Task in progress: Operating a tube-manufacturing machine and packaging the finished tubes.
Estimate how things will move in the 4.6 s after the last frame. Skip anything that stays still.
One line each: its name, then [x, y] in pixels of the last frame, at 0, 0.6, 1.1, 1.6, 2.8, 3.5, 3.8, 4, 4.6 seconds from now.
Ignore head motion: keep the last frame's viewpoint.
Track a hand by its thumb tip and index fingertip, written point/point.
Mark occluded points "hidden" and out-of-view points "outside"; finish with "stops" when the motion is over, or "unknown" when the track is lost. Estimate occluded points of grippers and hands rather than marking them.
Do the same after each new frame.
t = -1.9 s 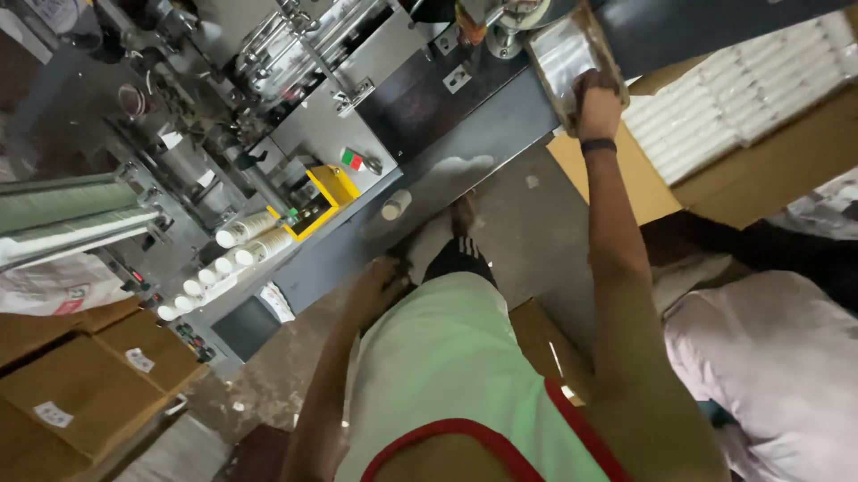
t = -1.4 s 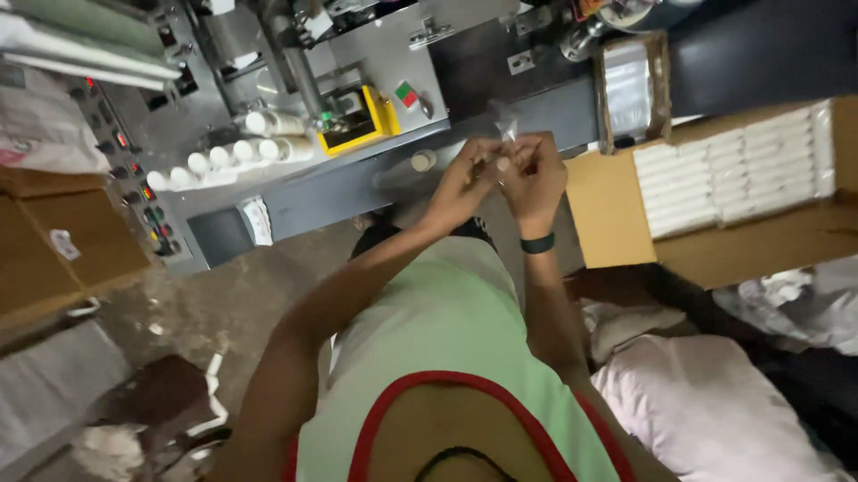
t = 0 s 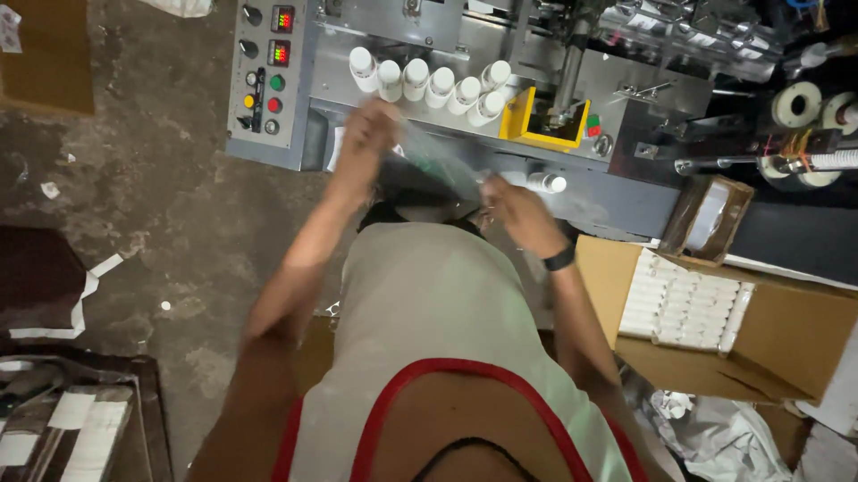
clear plastic sleeve: [436, 158] [482, 151] [464, 190] [491, 115] hidden hidden hidden hidden hidden
clear plastic sleeve: hidden hidden hidden hidden [618, 261] [572, 181] [514, 167] [484, 183] [472, 103]
left hand: [400, 127]/[403, 122] [462, 159]/[460, 150] [464, 176]/[456, 189] [459, 151]/[483, 131] [544, 238]/[550, 226] [545, 194]/[546, 193] [507, 162]/[504, 159] [477, 176]/[480, 180] [438, 137]/[446, 122]
right hand: [488, 200]/[487, 188] [497, 181]/[496, 179] [470, 205]/[463, 196] [486, 139]/[500, 123] [588, 258]/[600, 248] [555, 217]/[572, 208] [520, 196]/[512, 196] [488, 195]/[482, 190] [485, 121]/[484, 123]

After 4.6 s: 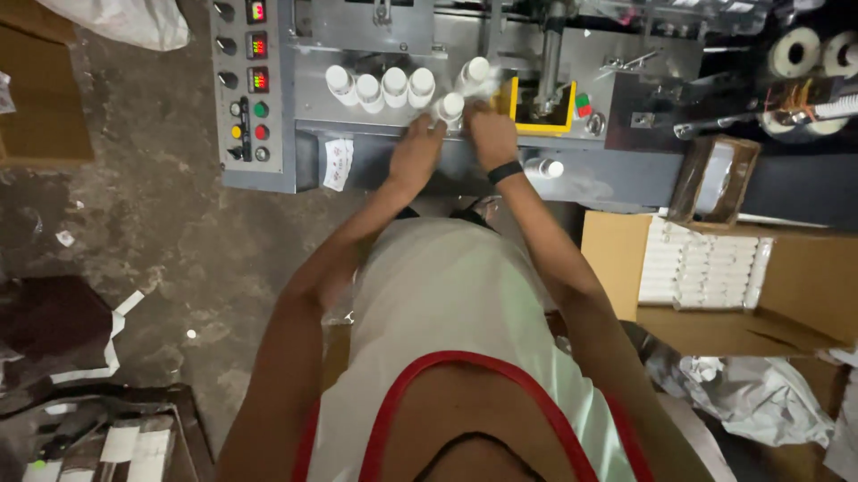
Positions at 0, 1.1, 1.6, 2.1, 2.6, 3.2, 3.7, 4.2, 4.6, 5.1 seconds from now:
stack of white paper cups: [450, 110] [628, 227] hidden hidden hidden hidden hidden hidden hidden hidden
stack of white paper cups: [473, 75] [473, 75] [473, 75] [473, 75] [473, 75] [473, 75] [473, 75] [465, 87] [449, 104] [456, 146]
clear plastic sleeve: [463, 107] [625, 222] hidden hidden hidden hidden hidden hidden hidden hidden
clear plastic sleeve: hidden hidden hidden [755, 183] [692, 185] [465, 183] [455, 184] [469, 96] [456, 107] [462, 141]
left hand: [434, 146]/[440, 130] [623, 200]/[624, 196] [605, 246]/[602, 231] [642, 217]/[640, 203] [671, 191]/[664, 192] [464, 183]/[446, 184] [452, 172]/[450, 173] [453, 128]/[463, 107] [443, 146]/[454, 128] [443, 157]/[445, 134]
right hand: [478, 122]/[478, 123] [615, 226]/[643, 190] [706, 202]/[705, 199] [752, 190]/[747, 194] [702, 191]/[728, 176] [476, 192]/[481, 185] [467, 197]/[469, 185] [472, 120]/[480, 114] [466, 130]/[479, 83] [467, 172]/[460, 163]

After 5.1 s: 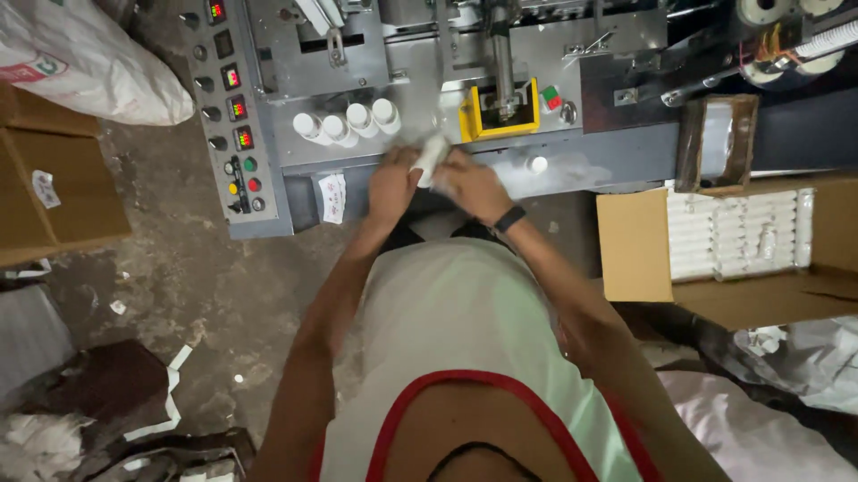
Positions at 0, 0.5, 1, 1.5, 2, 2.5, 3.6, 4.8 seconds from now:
stack of white paper cups: [429, 159] [459, 189] [708, 231] hidden hidden hidden hidden hidden
stack of white paper cups: [386, 115] [386, 115] [386, 115] [386, 115] [386, 115] [386, 115] [455, 201] hidden
clear plastic sleeve: [433, 154] [464, 178] [704, 229] hidden hidden hidden hidden hidden
clear plastic sleeve: hidden hidden [635, 210] [492, 188] [445, 161] [404, 166] [459, 195] hidden
left hand: [420, 172]/[417, 150] [468, 164]/[465, 132] [531, 221]/[534, 199] [485, 178]/[480, 184] [430, 187]/[425, 193] [394, 170]/[390, 160] [466, 161]/[462, 142] [496, 184]/[489, 188]
right hand: [443, 182]/[435, 175] [486, 158]/[476, 147] [615, 209]/[620, 193] [510, 198]/[507, 185] [458, 194]/[462, 184] [421, 168]/[427, 167] [484, 151]/[478, 144] [533, 199]/[545, 178]

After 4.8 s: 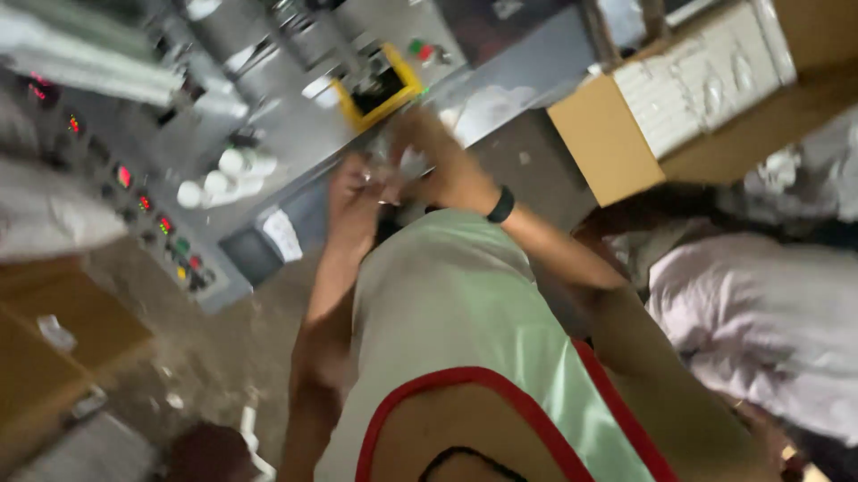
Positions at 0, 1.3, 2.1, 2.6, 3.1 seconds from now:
stack of white paper cups: [245, 163] [277, 172] [381, 163] [437, 160] hidden
clear plastic sleeve: [398, 167] [282, 169] [380, 163] [434, 150] hidden
left hand: [372, 167]/[368, 174] [296, 206]/[283, 189] [334, 177]/[332, 175] [420, 122]/[420, 112] [440, 128]/[432, 128]
right hand: [406, 167]/[404, 143] [291, 170]/[288, 162] [325, 239]/[323, 226] [425, 135]/[431, 88] unknown

